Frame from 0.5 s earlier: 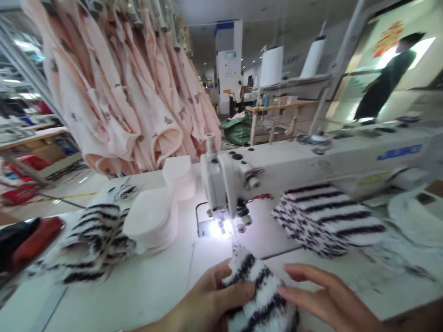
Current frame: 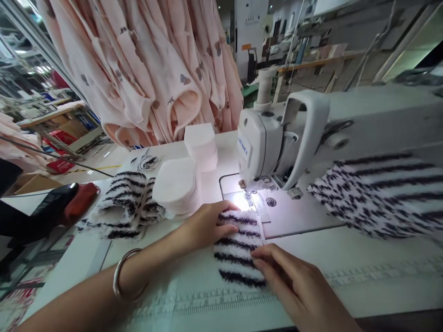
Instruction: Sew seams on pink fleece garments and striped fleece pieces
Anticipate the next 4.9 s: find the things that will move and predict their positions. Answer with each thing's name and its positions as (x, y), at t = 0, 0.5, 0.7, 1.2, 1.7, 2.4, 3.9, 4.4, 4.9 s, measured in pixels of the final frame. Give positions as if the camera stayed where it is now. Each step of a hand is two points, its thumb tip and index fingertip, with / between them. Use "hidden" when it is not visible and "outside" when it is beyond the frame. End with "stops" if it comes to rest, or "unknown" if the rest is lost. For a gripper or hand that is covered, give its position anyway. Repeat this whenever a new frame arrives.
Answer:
black-and-white striped fleece piece: (239, 249) (238, 256) (233, 255) (233, 257) (235, 258) (244, 240) (238, 226) (236, 213) (229, 203)
left hand: (238, 226)/(240, 211) (243, 217)/(241, 212) (242, 212)/(238, 213) (246, 209)/(244, 211) (243, 211)/(243, 213) (245, 221)/(253, 219) (248, 246)/(264, 248) (239, 219)/(254, 219) (237, 210)/(245, 211)
right hand: (260, 257)/(255, 262) (273, 264)/(255, 241) (275, 264)/(255, 238) (278, 262)/(261, 234) (285, 254)/(260, 232) (271, 233)/(251, 211) (280, 275)/(258, 252) (263, 239)/(246, 225) (276, 218)/(250, 207)

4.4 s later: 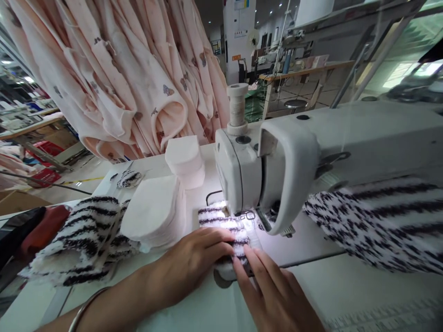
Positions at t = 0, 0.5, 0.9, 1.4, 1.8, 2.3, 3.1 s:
black-and-white striped fleece piece: (227, 234) (217, 222) (216, 233) (228, 243) (227, 243) (228, 238) (228, 236)
left hand: (224, 257)/(242, 257) (223, 243)/(233, 243) (219, 238)/(227, 242) (223, 244)/(232, 242) (224, 253)/(231, 251) (242, 268)/(245, 256) (239, 275)/(253, 268)
right hand: (253, 285)/(234, 261) (268, 252)/(239, 236) (260, 271)/(233, 245) (271, 262)/(238, 239) (272, 254)/(240, 238) (290, 265)/(246, 239) (285, 297)/(247, 260)

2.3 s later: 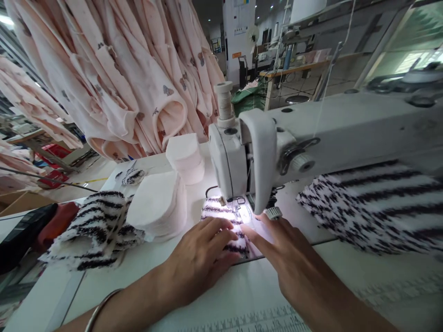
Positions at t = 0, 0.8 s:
left hand: (237, 251)/(240, 241) (235, 258)/(248, 251)
right hand: (282, 249)/(242, 227) (277, 276)/(243, 246)

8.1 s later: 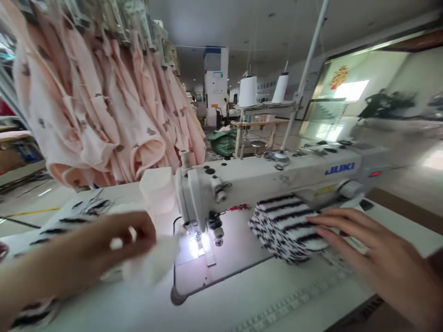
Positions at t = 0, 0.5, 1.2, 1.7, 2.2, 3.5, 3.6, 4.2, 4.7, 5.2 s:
black-and-white striped fleece piece: (294, 219) (297, 220) (199, 306) (189, 301) (186, 300) (186, 289) (187, 292) (193, 279) stops
left hand: (148, 248)/(147, 252) (253, 271)/(288, 298) (192, 275)/(196, 263) (182, 267)/(185, 260) (185, 262)/(184, 262) (179, 263)/(189, 250) (184, 277)/(201, 262) (192, 268)/(198, 272) (179, 284)/(185, 286) (182, 284)/(184, 290)
right hand: (314, 229)/(307, 224) (304, 214)/(303, 216) (209, 303)/(206, 289) (205, 299)/(199, 279) (208, 308)/(196, 279) unknown

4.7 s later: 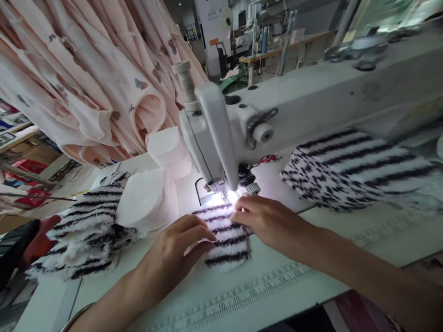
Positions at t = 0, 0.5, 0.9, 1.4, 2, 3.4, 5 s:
black-and-white striped fleece piece: (223, 237) (226, 237) (220, 233) (216, 222) (210, 204) (212, 219) (214, 213)
left hand: (210, 241)/(217, 243) (213, 241)/(216, 246) (221, 256)/(234, 253) (221, 248)/(233, 243) (215, 221)/(225, 215) (207, 225)/(215, 226) (225, 242)/(233, 236)
right hand: (250, 216)/(236, 225) (244, 216)/(239, 224) (256, 289)/(234, 261) (242, 266)/(227, 251) (248, 230)/(221, 218) (242, 241)/(218, 220) (262, 247)/(235, 227)

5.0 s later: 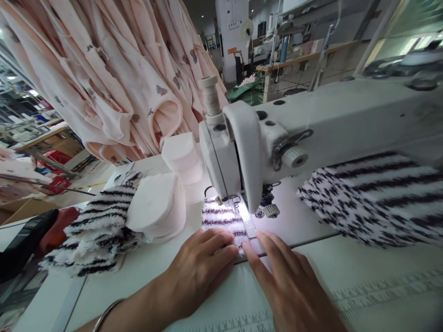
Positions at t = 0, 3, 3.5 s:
black-and-white striped fleece piece: (224, 226) outside (169, 311)
left hand: (233, 260)/(243, 255) outside/(215, 310) (147, 316)/(197, 299)
right hand: (275, 273)/(245, 245) (193, 286)/(207, 307) (189, 312)/(188, 289)

